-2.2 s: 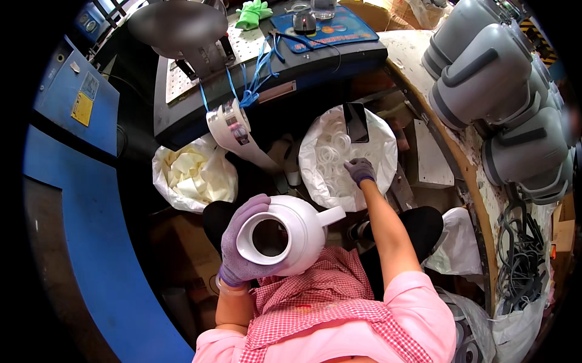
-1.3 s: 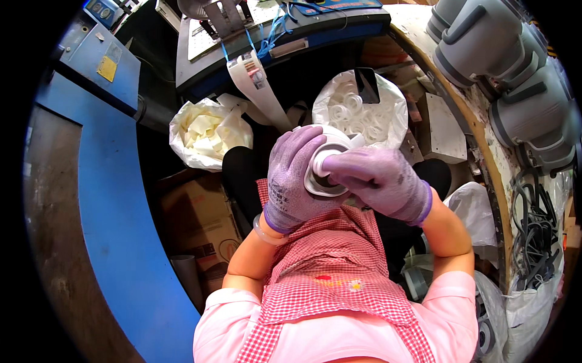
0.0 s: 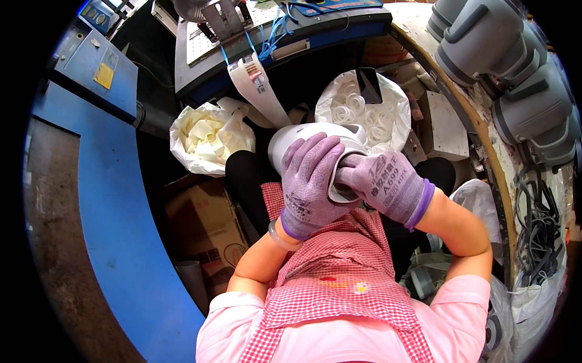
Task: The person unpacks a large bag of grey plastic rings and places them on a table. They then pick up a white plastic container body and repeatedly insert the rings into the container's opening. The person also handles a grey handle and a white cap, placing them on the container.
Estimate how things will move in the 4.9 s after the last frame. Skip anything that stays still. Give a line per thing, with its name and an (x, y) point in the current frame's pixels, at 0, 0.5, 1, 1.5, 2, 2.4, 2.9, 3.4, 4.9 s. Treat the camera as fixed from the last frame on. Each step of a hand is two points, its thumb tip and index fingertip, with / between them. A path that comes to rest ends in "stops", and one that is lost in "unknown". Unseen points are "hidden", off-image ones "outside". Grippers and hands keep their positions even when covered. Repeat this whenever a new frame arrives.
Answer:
light grey thermos shell: (316, 154) (328, 162) (355, 150) (331, 160) (333, 163) (329, 166) (326, 167) (331, 162) outside
light grey thermos shell: (198, 7) (198, 7) (198, 7) (198, 7) (198, 7) (198, 7) (198, 7) (198, 7) (128, 118)
small printed sticker: hidden hidden hidden (254, 76) (387, 87) (352, 116) (346, 118) hidden (196, 182)
left hand: (360, 188)/(344, 146) (366, 202)/(353, 154) (312, 209)/(259, 149) (324, 220)/(291, 187) (323, 219)/(293, 187) (322, 220)/(290, 188) (321, 220)/(289, 189) (319, 218)/(292, 187) (189, 180)/(167, 173)
right hand: (351, 182)/(340, 175) (366, 208)/(357, 194) (440, 132)/(426, 120) (254, 75)/(248, 64) (381, 92)/(385, 93) (368, 116)/(369, 121) (361, 120)/(362, 125) (362, 106)/(365, 101) outside

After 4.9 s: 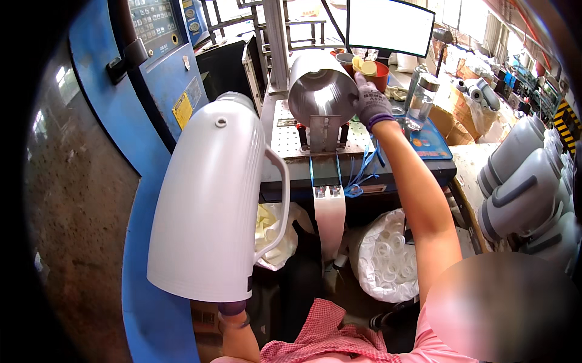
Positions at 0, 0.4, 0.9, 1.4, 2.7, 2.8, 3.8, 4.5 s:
light grey thermos shell: (209, 200) (353, 256) (388, 344) (419, 342) outside outside (403, 339) (371, 320)
small printed sticker: (250, 283) hidden hidden hidden hidden hidden (425, 322) hidden
dark grey U-shaped handle: hidden hidden (531, 312) (512, 292) (426, 307) (426, 308) (339, 333) (298, 285)
round grey threaded base cap: hidden hidden outside outside hidden hidden (420, 356) (450, 336)
left hand: (245, 279)/(222, 259) (280, 332)/(285, 272) (326, 318)/(343, 265) (404, 352)/(419, 333) (379, 347)/(394, 333) (379, 348)/(395, 336) (337, 321)/(337, 276) (295, 279)/(308, 273)
right hand: (351, 93)/(359, 73) (386, 289)/(383, 217) (511, 323)/(519, 317) (485, 348)/(492, 339) (448, 325)/(437, 331) (450, 328)/(439, 335) (427, 351)/(430, 352) (448, 353)/(458, 340)

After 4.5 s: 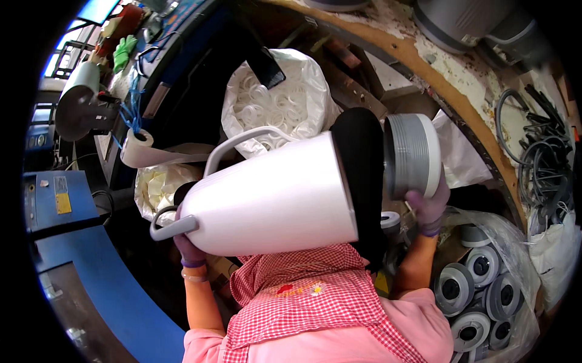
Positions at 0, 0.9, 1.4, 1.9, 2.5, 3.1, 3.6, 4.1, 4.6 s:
light grey thermos shell: (268, 200) (183, 284) (244, 285) (164, 241) (191, 278) (517, 58) (522, 51) (525, 46) (527, 43)
light grey thermos shell: hidden hidden hidden hidden hidden hidden hidden (218, 310) (213, 282)
small printed sticker: hidden (356, 113) (313, 134) (277, 153) hidden hidden hidden hidden hidden
dark grey U-shaped handle: (162, 229) (109, 320) (94, 302) (81, 286) (81, 334) (465, 25) hidden hidden hidden
round grey threaded base cap: (411, 157) (417, 163) (346, 261) (350, 162) (333, 203) (419, 121) hidden hidden hidden
left hand: (175, 220)/(187, 203) (150, 268)/(139, 230) (247, 215)/(262, 209) (123, 224)/(123, 193) (116, 272)/(104, 218) (227, 268)/(207, 196) (221, 283)/(222, 281) (215, 286)/(201, 288) (232, 281)/(230, 283)
right hand: (405, 192)/(417, 162) (406, 276)/(411, 163) (334, 340)/(320, 359) (325, 248)/(334, 154) (278, 279)/(270, 257) (540, 174)/(530, 136) (507, 52)/(526, 47) (385, 73)/(384, 57) (251, 163)/(241, 154)

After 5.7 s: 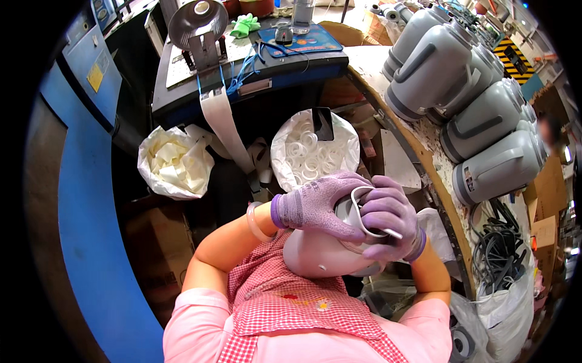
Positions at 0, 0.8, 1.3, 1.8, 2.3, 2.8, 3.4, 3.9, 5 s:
light grey thermos shell: (329, 243) (319, 234) (250, 173) (250, 170) (273, 164) (268, 176) (292, 174) (287, 190) (285, 193)
thin light grey plastic piece: (368, 213) (350, 204) (457, 63) hidden hidden hidden hidden hidden hidden
left hand: (357, 241)/(374, 193) (354, 242)/(366, 189) (257, 219)/(245, 155) (266, 216)/(244, 168) (295, 191)/(274, 150) (304, 202)/(289, 162) (260, 215)/(202, 155) (284, 245)/(254, 213) (286, 245)/(257, 212)
right hand: (358, 253)/(367, 224) (359, 225)/(359, 211) (445, 91)/(461, 63) (304, 157)/(304, 154) (314, 182)/(295, 160) (302, 200)/(292, 193) (399, 156)/(387, 145) (230, 117)/(221, 97) (212, 110)/(206, 99)

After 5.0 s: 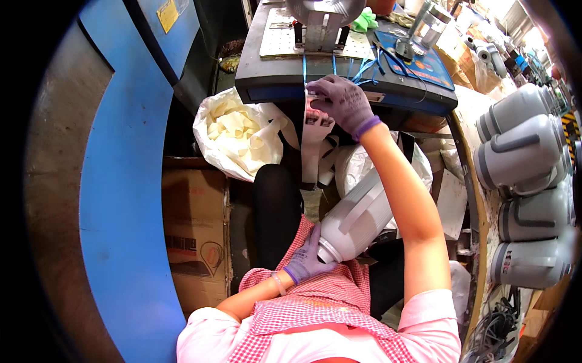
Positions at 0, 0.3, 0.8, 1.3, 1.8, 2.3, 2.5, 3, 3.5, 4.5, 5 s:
light grey thermos shell: (325, 8) (325, 8) (325, 8) (325, 8) (325, 8) (325, 8) (325, 8) outside (188, 109) (401, 259) (408, 280)
light grey thermos shell: (356, 218) (354, 223) (362, 221) (359, 220) (360, 221) (371, 210) (459, 103) outside outside stops
small printed sticker: (314, 107) (321, 151) (401, 188) (396, 190) hidden hidden hidden hidden (227, 207) hidden hidden
dark grey U-shaped handle: hidden hidden hidden hidden hidden hidden hidden hidden hidden (501, 291) (459, 225)
left hand: (335, 265)/(317, 222) (333, 264)/(317, 221) (332, 266)/(321, 226) (332, 266)/(321, 226) (329, 263)/(323, 229) (266, 135)/(285, 110) (274, 10)/(257, 2) (215, 41)/(224, 40) (225, 191)/(209, 176) (347, 202)/(349, 126) (402, 300)/(419, 280)
right hand: (314, 104)/(312, 89) (330, 167)/(329, 164) (411, 197)/(409, 200) (406, 197)/(405, 201) (393, 185)/(396, 183) (443, 231)/(452, 212) (449, 169)/(466, 150) (371, 8)/(364, 11) (356, 16)/outside (488, 316)/(495, 310) (425, 315)/(429, 310)

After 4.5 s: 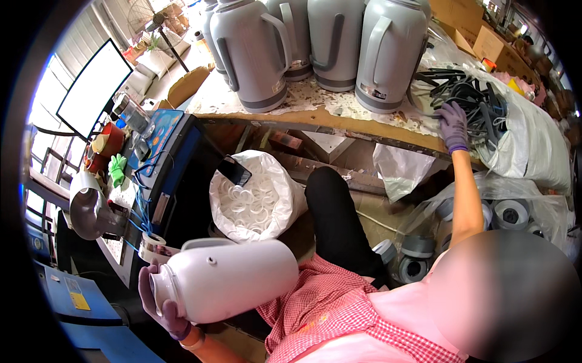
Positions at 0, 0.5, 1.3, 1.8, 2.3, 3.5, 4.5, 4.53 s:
light grey thermos shell: (227, 280) (275, 265) (251, 300) (305, 292) (303, 288) (279, 263) (236, 257) (238, 255)
dark grey U-shaped handle: (420, 95) (232, 203) (210, 239) (258, 223) (261, 206) (220, 335) (159, 290) (161, 293)
round grey threaded base cap: hidden hidden hidden hidden hidden (379, 203) (320, 207) (324, 206)
left hand: (165, 302)/(145, 265) (303, 273)/(276, 258) (294, 326)/(240, 322) (271, 293)/(280, 273) (258, 279)/(244, 262) (216, 302)/(199, 291) (168, 294)/(172, 277) (169, 294)/(170, 277)
right hand: (444, 117)/(440, 107) (331, 259)/(315, 261) (243, 244)/(243, 252) (314, 213)/(302, 234) (317, 193)/(284, 212) (383, 206)/(386, 195) (347, 276)/(331, 220) (342, 257)/(329, 208)

